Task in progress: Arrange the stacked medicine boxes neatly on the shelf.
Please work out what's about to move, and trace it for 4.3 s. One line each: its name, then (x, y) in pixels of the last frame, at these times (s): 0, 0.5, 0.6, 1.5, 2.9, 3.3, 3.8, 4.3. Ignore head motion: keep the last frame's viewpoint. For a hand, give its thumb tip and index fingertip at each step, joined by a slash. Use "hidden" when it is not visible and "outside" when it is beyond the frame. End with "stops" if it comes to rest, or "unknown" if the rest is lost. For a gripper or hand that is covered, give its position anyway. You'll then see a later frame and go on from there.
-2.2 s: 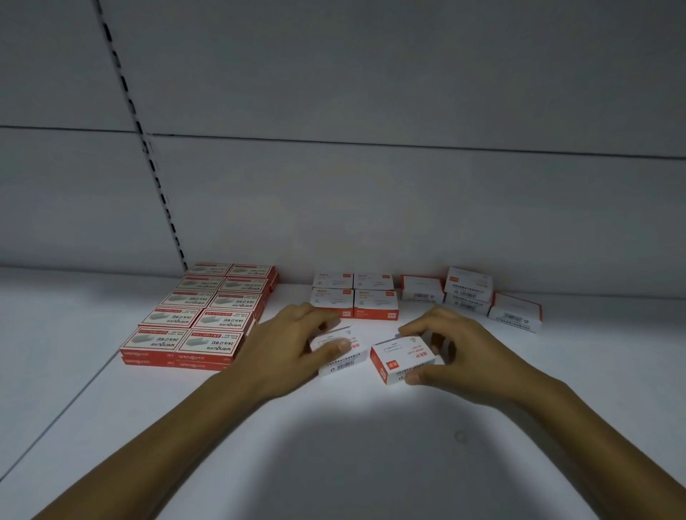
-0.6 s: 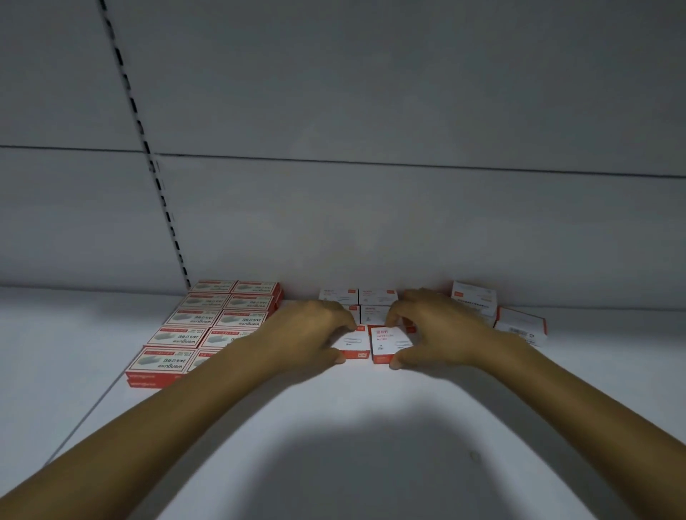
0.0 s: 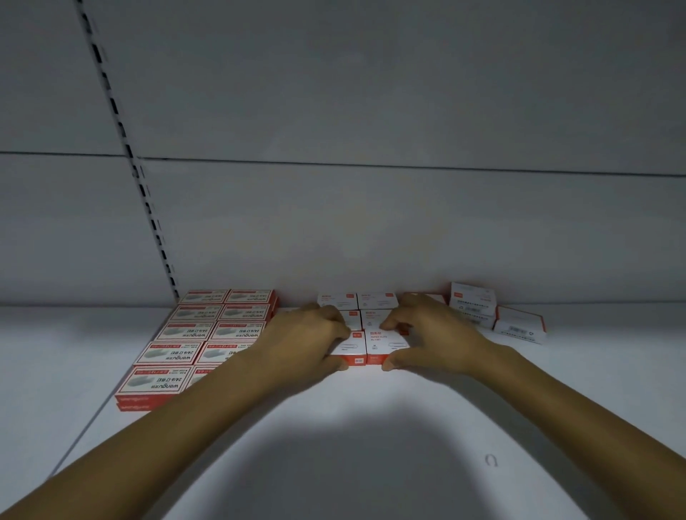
small white and red medicine box: (473, 298) (472, 302) (473, 298) (495, 350) (533, 379) (520, 392) (506, 382) (408, 288)
small white and red medicine box: (429, 298) (429, 298) (429, 298) (433, 308) (486, 387) (471, 395) (449, 396) (354, 304)
left hand: (351, 358)/(351, 329) (412, 356)/(406, 317) (431, 353)/(425, 315) (438, 313)/(417, 293) (501, 400)/(453, 368) (496, 419)/(457, 379) (495, 418)/(442, 378) (360, 320)/(358, 276)
right hand: (380, 363)/(380, 326) (450, 313)/(452, 285) (466, 311)/(467, 282) (498, 369)/(497, 351) (512, 403)/(517, 371) (530, 418)/(504, 366) (505, 398)/(482, 364) (407, 297)/(396, 273)

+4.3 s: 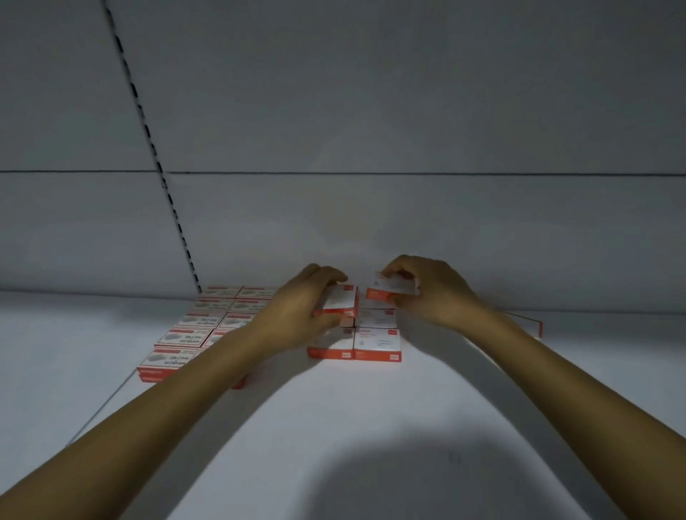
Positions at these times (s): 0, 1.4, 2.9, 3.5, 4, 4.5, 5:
small white and red medicine box: (391, 286) (375, 295) stops
small white and red medicine box: (476, 314) (476, 314) (461, 320) (431, 340) (355, 312) (336, 321) (326, 331)
small white and red medicine box: (524, 326) (524, 326) (512, 325) (491, 331) (424, 319) (394, 314) (389, 310)
left hand: (344, 314)/(345, 274) (348, 285)/(360, 267) (469, 314)/(465, 316) (436, 328)/(438, 317) (363, 328)/(351, 280) (351, 319)/(339, 282) (332, 350)/(354, 314)
right hand: (390, 295)/(382, 272) (390, 293)/(379, 270) (523, 315)/(508, 323) (503, 320)/(481, 336) (436, 308)/(416, 322) (404, 295)/(388, 315) (385, 308)/(384, 300)

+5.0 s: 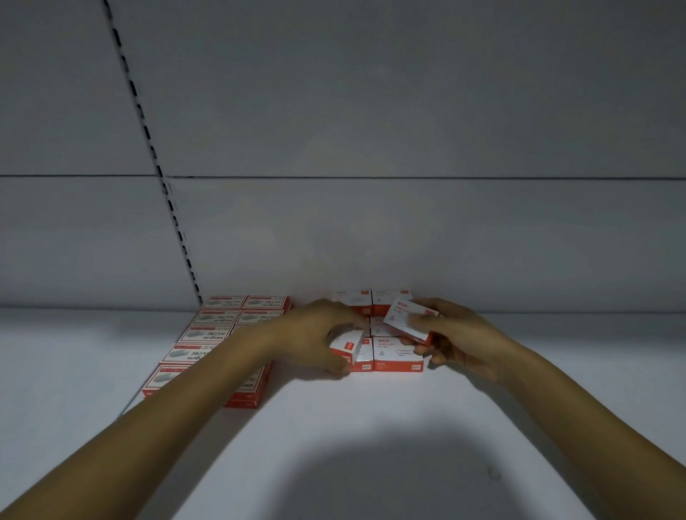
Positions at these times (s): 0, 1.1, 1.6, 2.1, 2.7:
small white and red medicine box: (398, 355) (398, 355) (398, 355) (400, 355) (344, 341)
small white and red medicine box: (345, 343) (349, 320) stops
small white and red medicine box: (411, 319) (394, 319) stops
left hand: (354, 364)/(373, 324) (364, 329)/(341, 302) (360, 329)/(343, 306) (351, 365)/(338, 323) (354, 359)/(346, 316)
right hand: (407, 317)/(403, 308) (390, 322)/(415, 311) (400, 337)/(428, 331) (398, 361)/(410, 349) (350, 349)/(357, 330)

